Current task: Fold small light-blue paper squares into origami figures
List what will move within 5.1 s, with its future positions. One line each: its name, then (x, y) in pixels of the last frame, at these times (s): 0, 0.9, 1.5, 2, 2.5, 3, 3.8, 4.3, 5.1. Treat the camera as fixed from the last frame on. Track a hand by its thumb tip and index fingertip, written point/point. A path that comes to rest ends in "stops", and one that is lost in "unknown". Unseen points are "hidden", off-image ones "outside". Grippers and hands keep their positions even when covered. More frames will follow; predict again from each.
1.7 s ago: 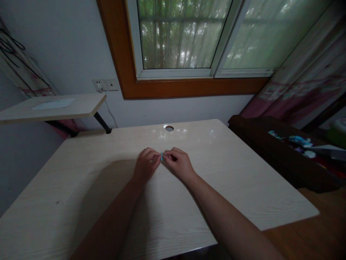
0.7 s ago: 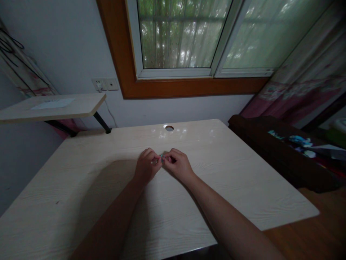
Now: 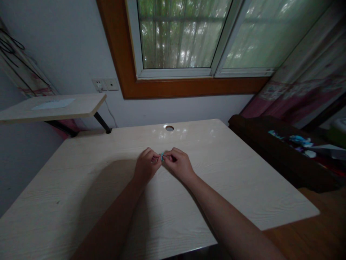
left hand: (159, 158)/(159, 160) (158, 157)/(158, 159) (156, 154)/(157, 152) (161, 157)/(161, 157) (160, 157)/(160, 157) (160, 158)/(160, 160) (158, 156)/(158, 158) (160, 156)/(160, 157) (160, 155)/(157, 149)

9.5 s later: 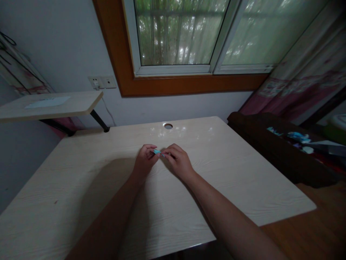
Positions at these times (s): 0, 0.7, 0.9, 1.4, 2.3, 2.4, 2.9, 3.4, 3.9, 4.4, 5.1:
right hand: (165, 154)/(161, 155) (165, 153)/(162, 153) (163, 155)/(160, 155) (163, 155)/(161, 155) (165, 155)/(162, 155) (164, 154)/(163, 155) (164, 154)/(163, 154) (164, 154)/(165, 156) (164, 153)/(164, 154) (164, 155)/(163, 155) (164, 158)/(165, 161)

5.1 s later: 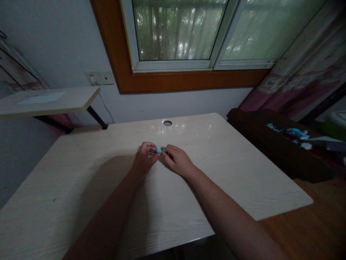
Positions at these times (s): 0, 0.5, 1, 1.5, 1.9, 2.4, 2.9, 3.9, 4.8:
left hand: (160, 154)/(155, 147) (161, 155)/(154, 150) (161, 154)/(154, 150) (162, 155)/(154, 150) (162, 154)/(155, 149) (160, 154)/(162, 149) (160, 153)/(162, 152) (159, 152)/(160, 151) (160, 154)/(161, 155)

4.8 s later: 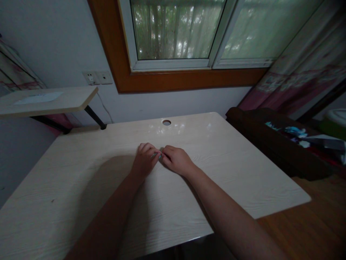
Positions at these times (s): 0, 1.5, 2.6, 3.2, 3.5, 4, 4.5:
right hand: (162, 156)/(163, 158) (162, 157)/(163, 159) (162, 151)/(161, 151) stops

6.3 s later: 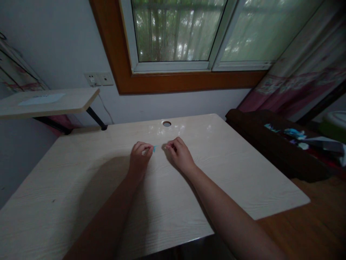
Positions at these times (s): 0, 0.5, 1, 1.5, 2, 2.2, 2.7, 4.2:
light-blue folded origami paper: (154, 149) (159, 152) stops
left hand: (152, 148)/(153, 149) (158, 152)/(159, 152) stops
right hand: (168, 146)/(167, 147) (163, 151)/(161, 152) stops

